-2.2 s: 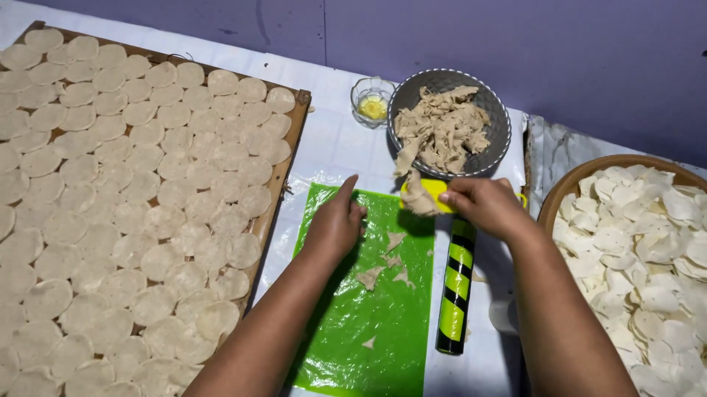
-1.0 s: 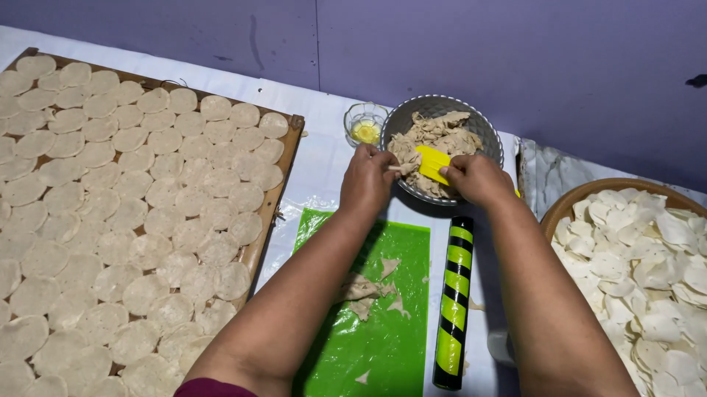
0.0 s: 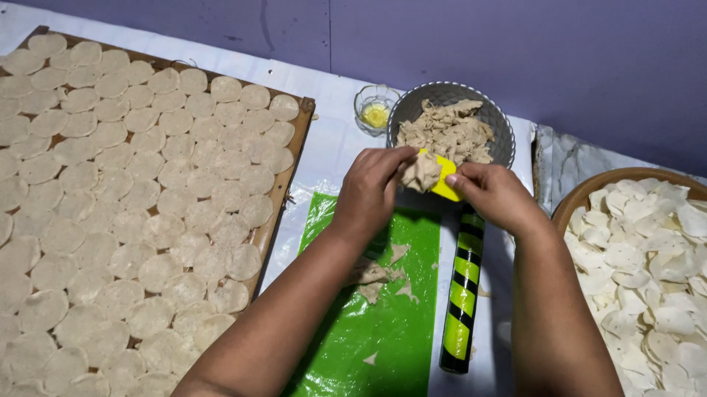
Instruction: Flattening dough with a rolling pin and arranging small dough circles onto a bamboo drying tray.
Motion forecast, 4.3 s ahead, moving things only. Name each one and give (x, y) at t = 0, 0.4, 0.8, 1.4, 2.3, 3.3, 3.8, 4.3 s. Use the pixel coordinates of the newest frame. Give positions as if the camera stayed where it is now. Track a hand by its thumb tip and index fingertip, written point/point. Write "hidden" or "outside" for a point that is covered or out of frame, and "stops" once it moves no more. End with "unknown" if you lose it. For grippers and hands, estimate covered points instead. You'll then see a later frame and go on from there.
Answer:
yellow plastic spatula: (458, 184) (397, 306) (471, 363) outside stops
green and black striped rolling pin: (464, 289) (464, 289) (464, 289) (464, 289) (376, 267) (370, 308) (374, 264) (372, 309)
portion of beige dough: (371, 273) (360, 283) (371, 277) (366, 287) stops
small lump of beige dough: (421, 171) (367, 260) hidden hidden hidden hidden hidden hidden
left hand: (403, 166)/(415, 152) (341, 279)/(350, 265) (326, 311)/(334, 292) (318, 350)/(322, 332) (348, 241)/(349, 226) (340, 302)/(335, 268) (351, 223)/(343, 199) (341, 315)/(334, 276)
right hand: (456, 185)/(456, 196) (409, 316)/(393, 279) (468, 362)/(472, 323) (440, 304)/(475, 278) (393, 272)/(408, 242) (385, 322)/(396, 282) (395, 231)/(410, 203) (386, 318)/(407, 282)

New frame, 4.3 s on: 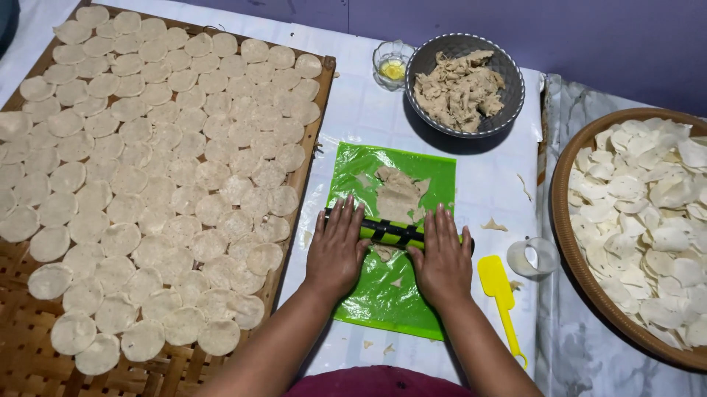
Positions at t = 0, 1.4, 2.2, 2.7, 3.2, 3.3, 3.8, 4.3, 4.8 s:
yellow plastic spatula: (504, 307) (423, 187) (488, 283) stops
green and black striped rolling pin: (398, 234) (400, 283) (400, 223) (399, 194) (398, 227) (398, 230) (396, 186) (401, 189) (395, 216)
portion of beige dough: (397, 207) (387, 220) stops
left hand: (370, 238)/(362, 207) (338, 281)/(364, 258) (365, 232)/(376, 203) (382, 155)/(375, 132) (366, 225)/(360, 196) (368, 227)/(360, 197) (378, 137)/(362, 121) (375, 166)/(375, 153) (359, 221)/(368, 200)
right hand: (410, 244)/(429, 213) (422, 191)/(422, 193) (435, 222)/(444, 203) (430, 168)/(446, 150) (409, 239)/(436, 210) (409, 242)/(437, 213) (428, 158)/(439, 167) (427, 220)/(429, 190) (429, 239)/(427, 216)

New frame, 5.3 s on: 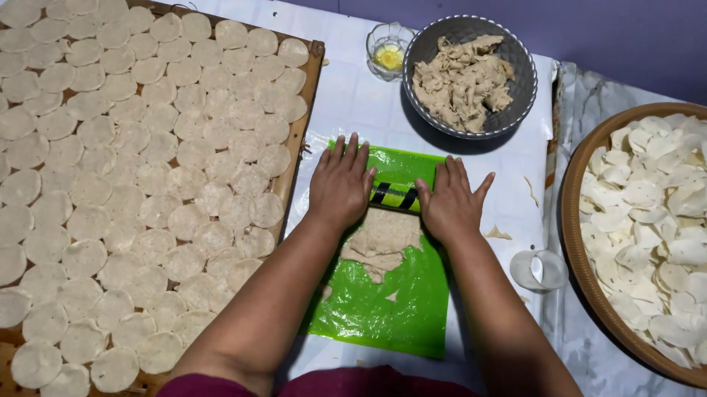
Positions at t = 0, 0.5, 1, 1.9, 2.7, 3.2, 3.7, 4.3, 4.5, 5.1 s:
yellow plastic spatula: (501, 317) (501, 317) (501, 317) (501, 317) (501, 317) (490, 288) (486, 300) stops
green and black striped rolling pin: (394, 196) (402, 182) (387, 261) (383, 251) (387, 293) (392, 277) (392, 259) (389, 207) (390, 204) (394, 253)
left hand: (375, 169)/(366, 146) (379, 120)/(365, 101) (363, 223)/(352, 189) (351, 210)/(345, 179) (343, 304)/(345, 270) (359, 284)/(366, 264) (372, 265)/(367, 229) (377, 143)/(363, 118) (378, 137)/(362, 112) (370, 233)/(358, 203)
right hand: (419, 180)/(441, 166) (426, 203)/(429, 171) (419, 281)/(420, 242) (407, 237)/(422, 207) (452, 322)/(449, 299) (498, 303)/(501, 289) (402, 276)/(425, 242) (417, 176)/(438, 166) (423, 167)/(442, 150) (413, 253)/(429, 223)

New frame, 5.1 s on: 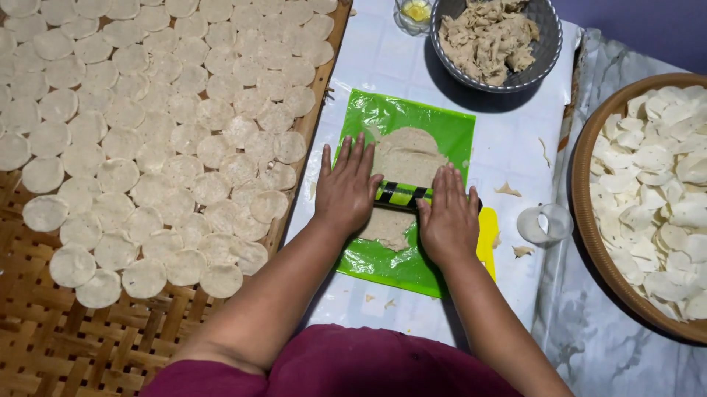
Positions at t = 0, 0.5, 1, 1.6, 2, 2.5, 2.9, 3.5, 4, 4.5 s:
green and black striped rolling pin: (402, 196) (394, 202) (391, 230) (389, 254) (395, 198) (401, 151) (404, 127) (398, 149) (401, 122) (411, 101)
left hand: (382, 171)/(371, 145) (374, 149)/(363, 122) (368, 216)/(360, 184) (345, 251)/(356, 229) (347, 196)/(359, 176) (387, 115)/(379, 89) (391, 72)/(380, 46) (371, 134)/(361, 103) (384, 95)/(373, 76) (395, 41)/(381, 29)
right hand: (421, 197)/(439, 171) (425, 166)/(442, 144) (412, 233)/(433, 200) (430, 279)/(431, 250) (435, 219)/(439, 194) (429, 127)/(457, 101) (444, 79)/(480, 44) (431, 165)/(447, 137) (415, 119)/(438, 104) (438, 127)/(443, 90)

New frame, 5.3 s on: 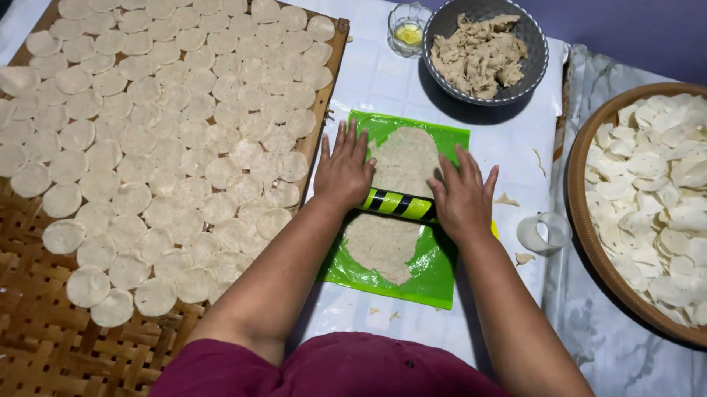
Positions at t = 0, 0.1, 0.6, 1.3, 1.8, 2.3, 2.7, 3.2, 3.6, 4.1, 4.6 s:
green and black striped rolling pin: (399, 205) (395, 204) (392, 231) (391, 244) (393, 262) (392, 284) (386, 287) (400, 294) (395, 290) (408, 327) (378, 315)
left hand: (374, 159)/(365, 133) (372, 163)/(363, 139) (361, 212)/(357, 184) (360, 211)/(356, 180) (363, 248)/(355, 216) (354, 298)/(353, 260) (321, 267)/(317, 224) (374, 222)/(382, 188) (332, 186)/(368, 170) (327, 224)/(390, 210) (334, 317)/(341, 280)
right hand: (431, 180)/(441, 158) (421, 173)/(434, 153) (414, 225)/(429, 197) (422, 215)/(431, 192) (416, 256)/(436, 223) (429, 299)/(430, 268) (429, 300)/(431, 268) (436, 321)/(442, 289) (423, 304)/(436, 267) (394, 184)/(390, 165) (419, 350)/(419, 310)

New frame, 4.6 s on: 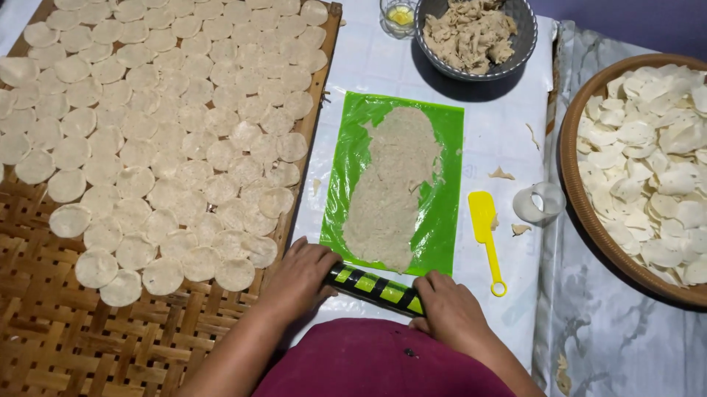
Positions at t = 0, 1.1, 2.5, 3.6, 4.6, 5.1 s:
yellow plastic spatula: (488, 240) hidden (531, 47) (514, 48) (503, 49) (492, 50)
green and black striped rolling pin: (376, 288) (407, 175) (411, 170) (404, 187) stops
left hand: (333, 295)/(339, 259) (384, 155)/(370, 130) (391, 148)/(372, 125) (446, 52)/(417, 15) (450, 45)/(451, 24) (441, 47)/(443, 29)
right hand: (417, 326)/(416, 287) (467, 190)/(478, 184) (537, 53)/(528, 56) (504, 49)/(506, 61) (498, 56)/(499, 76) (485, 58)/(488, 75)

